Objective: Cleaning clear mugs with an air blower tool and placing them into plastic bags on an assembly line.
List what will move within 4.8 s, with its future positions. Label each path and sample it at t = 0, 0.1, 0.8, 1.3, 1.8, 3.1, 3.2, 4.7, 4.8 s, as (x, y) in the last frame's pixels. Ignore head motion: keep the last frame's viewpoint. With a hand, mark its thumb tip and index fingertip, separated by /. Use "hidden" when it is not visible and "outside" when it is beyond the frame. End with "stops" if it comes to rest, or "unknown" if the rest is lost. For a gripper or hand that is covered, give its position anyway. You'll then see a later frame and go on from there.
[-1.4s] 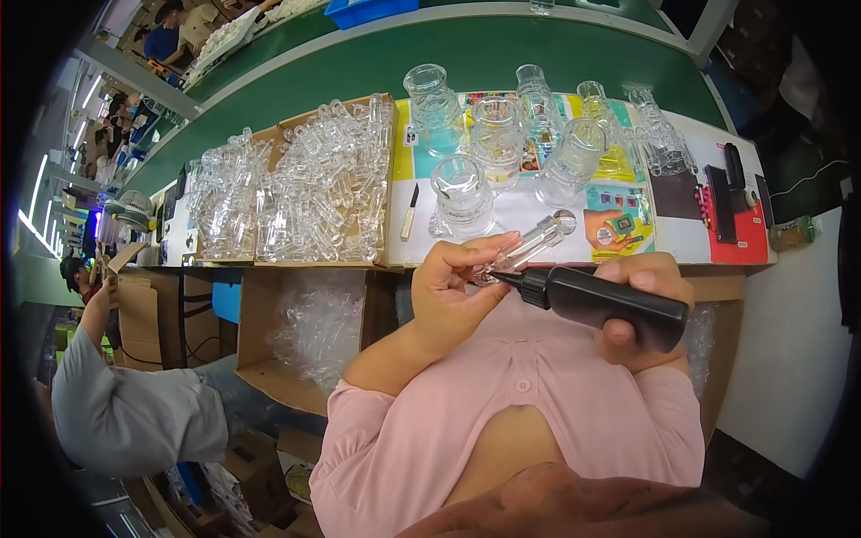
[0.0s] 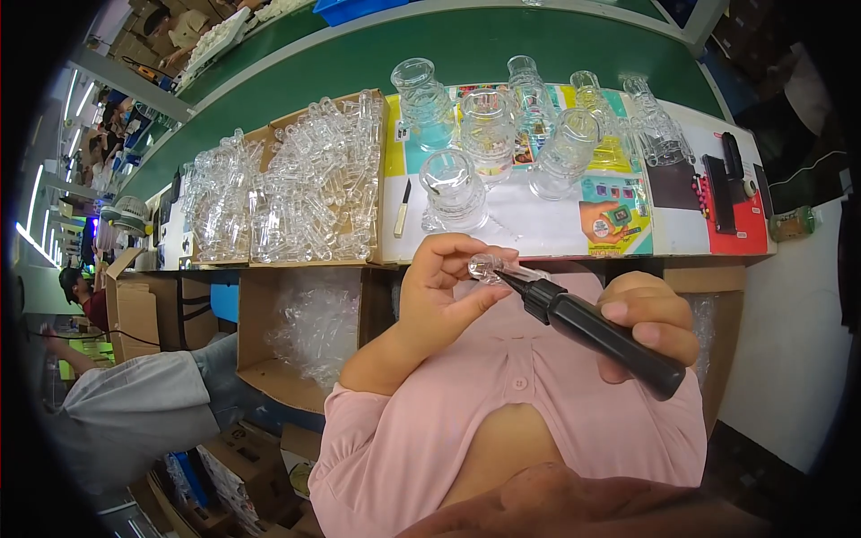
black squeeze bottle with nozzle: (601, 339) (603, 341) (589, 349) (621, 288) (688, 206) (667, 186) stops
small clear mug handle: (506, 270) (504, 271) (507, 270) (504, 264) (522, 270) (542, 249) (543, 244) (437, 203) (437, 203)
clear ribbed mug: (453, 191) (453, 191) (453, 191) (453, 191) (453, 191) (453, 191) (453, 191) (555, 362) (546, 386)
left hand: (503, 291)/(482, 245) (503, 297)/(481, 249) (500, 291)/(474, 250) (498, 284)/(478, 255) (521, 261)/(522, 228) (519, 260)/(510, 238) (510, 264)/(495, 235) (510, 371)/(542, 314) (515, 369)/(542, 337)
right hand: (591, 380)/(639, 332) (593, 382)/(643, 335) (572, 379)/(620, 358) (635, 323)/(675, 237) (687, 216)/(684, 198) (555, 253)/(559, 212) (556, 247)/(559, 209) (618, 345)/(543, 282) (598, 365)/(528, 334)

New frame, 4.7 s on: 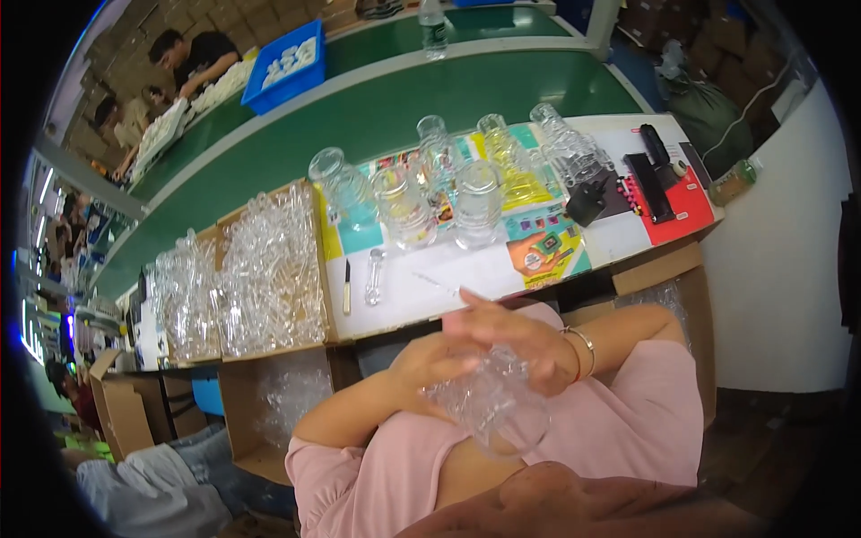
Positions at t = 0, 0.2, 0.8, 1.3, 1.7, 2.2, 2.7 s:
small clear mug handle: (375, 276) (375, 276) (375, 276) (375, 276) (373, 286) (407, 279) (438, 274)
clear ribbed mug: (492, 399) (494, 422) (357, 294) (346, 352) (319, 354) (339, 327) (367, 305)
left hand: (472, 413)/(479, 359) (475, 411)/(487, 378) (383, 352)/(347, 278) (347, 387)/(339, 317) (327, 387)/(297, 336) (352, 359)/(319, 306) (389, 345)/(341, 281)
right hand: (547, 371)/(465, 333) (536, 392)/(464, 381) (472, 347)/(453, 270) (411, 359)/(373, 336) (382, 267)/(364, 261) (415, 296)/(402, 267) (454, 264)/(436, 267)

